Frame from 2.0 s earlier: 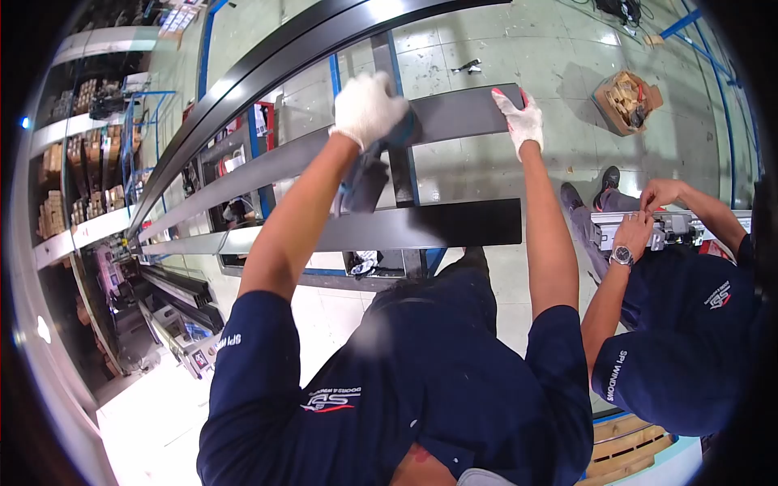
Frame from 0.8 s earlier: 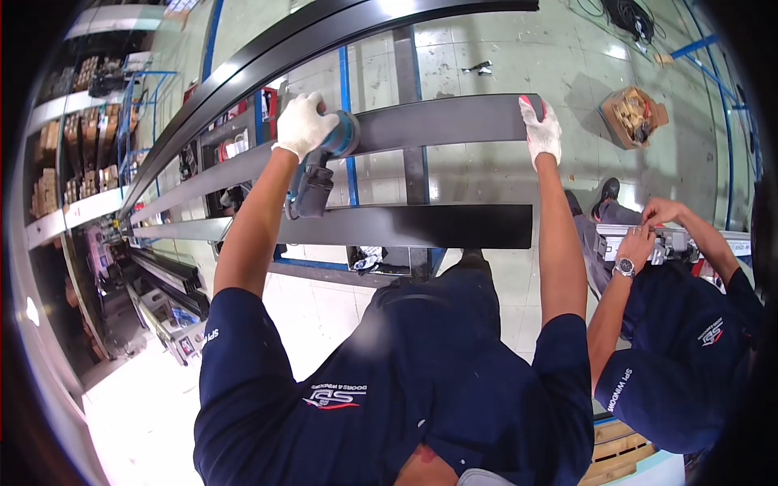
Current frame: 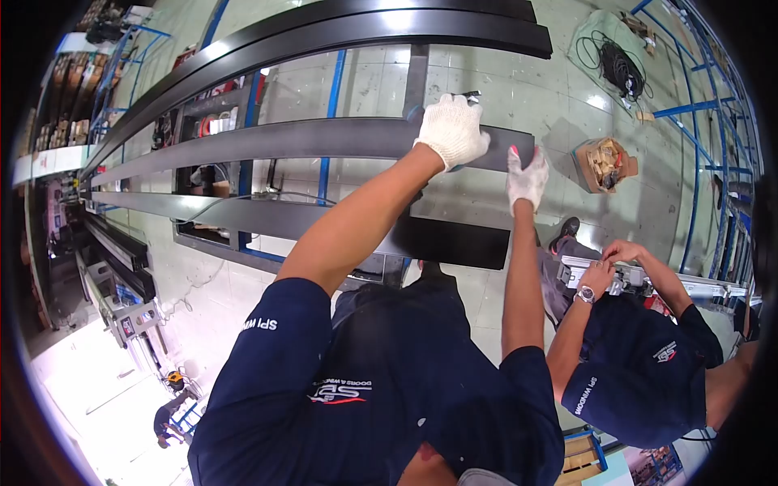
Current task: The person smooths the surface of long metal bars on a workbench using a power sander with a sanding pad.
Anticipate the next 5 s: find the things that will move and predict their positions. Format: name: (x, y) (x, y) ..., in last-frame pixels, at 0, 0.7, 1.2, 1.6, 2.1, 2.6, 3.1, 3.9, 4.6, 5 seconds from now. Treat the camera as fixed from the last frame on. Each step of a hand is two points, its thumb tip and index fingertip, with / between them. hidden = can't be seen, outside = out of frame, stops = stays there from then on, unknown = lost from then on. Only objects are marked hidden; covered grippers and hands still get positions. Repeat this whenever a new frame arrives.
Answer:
teal and black corded power sander: (440, 160) (405, 164) (371, 145) (365, 149) (375, 170) (345, 156) (359, 168) (416, 147) (299, 147) (450, 136)
left hand: (482, 132)/(469, 116) (386, 219)/(384, 213) (351, 214)/(350, 204) (352, 221)/(350, 214) (362, 250)/(357, 239) (343, 229)/(342, 224) (352, 246)/(350, 237) (351, 240)/(345, 227) (287, 257)/(287, 246) (286, 234)/(287, 224)
right hand: (514, 149)/(540, 148) (410, 120)/(428, 120) (383, 94)/(399, 96) (359, 96)/(372, 97) (360, 129)/(373, 127) (332, 108)/(341, 108) (345, 119)/(357, 116) (415, 97)/(430, 99) (284, 105)/(297, 103) (468, 95)/(476, 97)

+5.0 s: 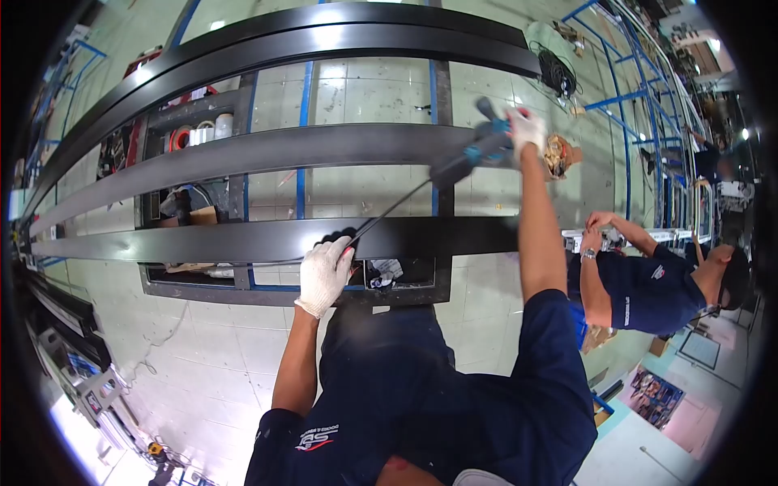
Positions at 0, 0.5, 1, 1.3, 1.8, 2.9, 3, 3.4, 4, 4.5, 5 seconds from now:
teal and black corded power sander: (486, 143) (485, 142) (432, 153) (518, 155) (483, 155) (280, 170) (320, 166) (477, 164) (370, 175) (210, 189) (341, 147)
left hand: (350, 252)/(346, 240) (285, 262)/(282, 252) (266, 255)/(260, 248) (310, 247)/(305, 234) (279, 266)/(274, 260) (178, 291)/(180, 291) (189, 282)/(190, 280) (260, 277)/(259, 271) (203, 280)/(203, 279) (167, 277)/(176, 282) (201, 267)/(204, 271)
right hand: (506, 109)/(507, 111) (497, 106)/(500, 110) (445, 105)/(454, 110) (540, 124)/(541, 130) (503, 116)/(506, 122) (281, 120)/(292, 124) (328, 114)/(339, 119) (502, 125)/(503, 130) (385, 125)/(393, 130) (204, 143)/(215, 142) (360, 101)/(370, 107)

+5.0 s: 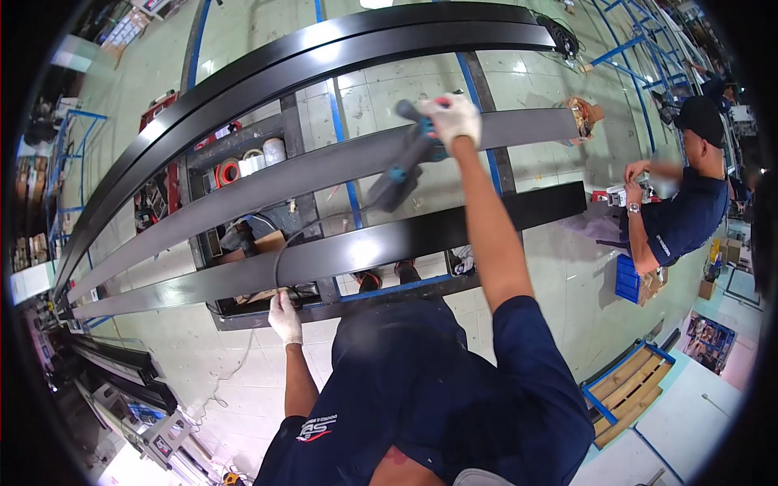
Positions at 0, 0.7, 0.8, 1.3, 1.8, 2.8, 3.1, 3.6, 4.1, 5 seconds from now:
teal and black corded power sander: (413, 148) (490, 127) (468, 129) (268, 192) (249, 203) (488, 121) (406, 134) (224, 212) (253, 184) (501, 118)
left hand: (283, 291)/(285, 295) (303, 288)/(301, 283) (287, 290)/(286, 287) (220, 306)/(231, 308) (223, 331)/(235, 333) (482, 136)/(473, 112) (401, 155)/(387, 130) (225, 234)/(211, 220) (255, 208)/(241, 193) (499, 138)/(484, 120)
right hand: (423, 103)/(430, 107) (504, 87)/(507, 94) (478, 88)/(483, 95) (257, 152)/(270, 150) (232, 162)/(248, 158) (495, 86)/(501, 92) (407, 92)/(419, 97) (206, 179)/(218, 177) (234, 154)/(248, 153) (507, 79)/(508, 89)

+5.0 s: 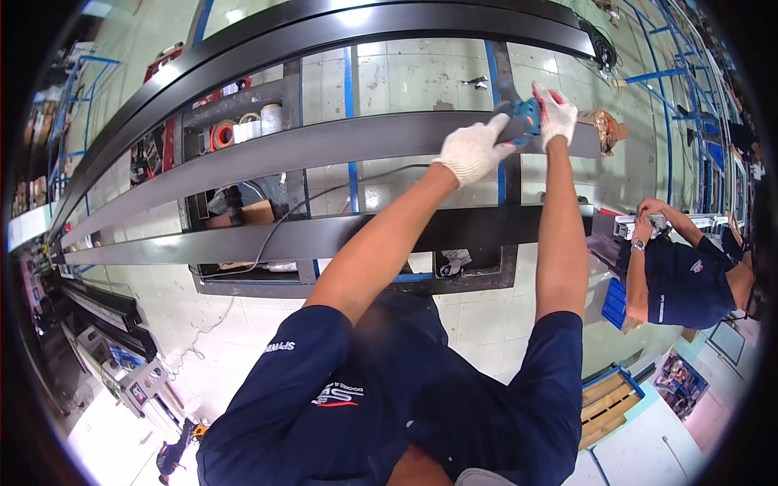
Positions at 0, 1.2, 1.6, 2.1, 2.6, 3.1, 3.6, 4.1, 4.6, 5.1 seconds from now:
teal and black corded power sander: (520, 124) (230, 157) (396, 113) (546, 126) (449, 113) (235, 155) (212, 168) (424, 115) (523, 129) (378, 161)
left hand: (513, 148)/(500, 123) (226, 177)/(215, 150) (386, 145)/(386, 108) (545, 152)/(543, 120) (433, 153)/(424, 120) (228, 184)/(220, 163) (207, 191)/(202, 175) (411, 154)/(400, 123) (520, 158)/(508, 131) (357, 204)/(350, 177)
right hand: (535, 82)/(535, 92) (213, 116)/(228, 120) (403, 68)/(408, 76) (569, 95)/(568, 101) (471, 68)/(471, 75) (228, 102)/(245, 101) (199, 118)/(212, 117) (442, 67)/(439, 75) (544, 92)/(544, 102) (387, 105)/(397, 116)

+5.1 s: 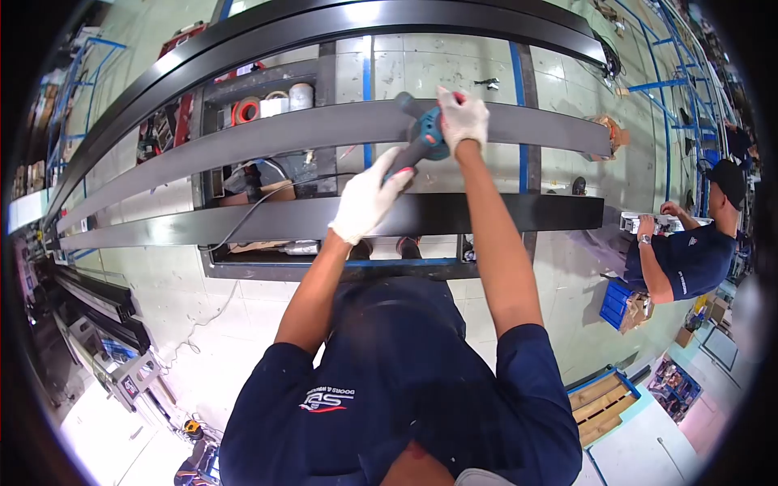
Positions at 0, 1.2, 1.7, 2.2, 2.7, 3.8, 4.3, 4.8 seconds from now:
teal and black corded power sander: (425, 137) (431, 131) (548, 136) (405, 127) (263, 151) (548, 133) (394, 127) (259, 144)
left hand: (408, 175)/(398, 151) (398, 160)/(402, 132) (535, 155)/(536, 131) (368, 165)/(366, 136) (233, 185)/(229, 162) (525, 149)/(522, 128) (338, 159)/(331, 145) (229, 188)/(226, 164)
right hand: (435, 87)/(441, 100) (459, 85)/(452, 100) (571, 104)/(562, 113) (430, 82)/(428, 95) (269, 106)/(278, 112) (573, 103)/(571, 112) (426, 81)/(425, 95) (272, 91)/(281, 104)

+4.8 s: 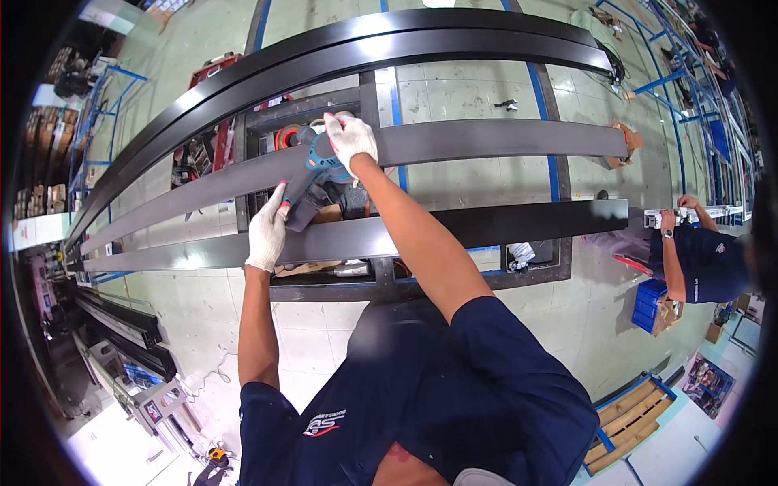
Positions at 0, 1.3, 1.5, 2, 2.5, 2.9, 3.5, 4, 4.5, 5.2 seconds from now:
teal and black corded power sander: (316, 164) (534, 151) (473, 157) (423, 183) (569, 150) (557, 154) (456, 162) (326, 184) (425, 145) (548, 139)
left hand: (286, 206)/(282, 183) (509, 197)/(498, 174) (445, 209)/(436, 184) (432, 212)/(406, 186) (505, 278)/(503, 265) (473, 297)/(473, 292) (386, 340)/(390, 335) (355, 358)/(357, 354) (402, 335)/(400, 327) (428, 324)/(424, 319)
right hand: (329, 114)/(335, 128) (546, 111)/(541, 119) (486, 104)/(483, 116) (401, 142)/(396, 118) (571, 123)/(581, 100) (563, 115)/(570, 118) (450, 116)/(462, 113) (296, 151)/(304, 142) (412, 105)/(421, 101) (556, 100)/(560, 99)

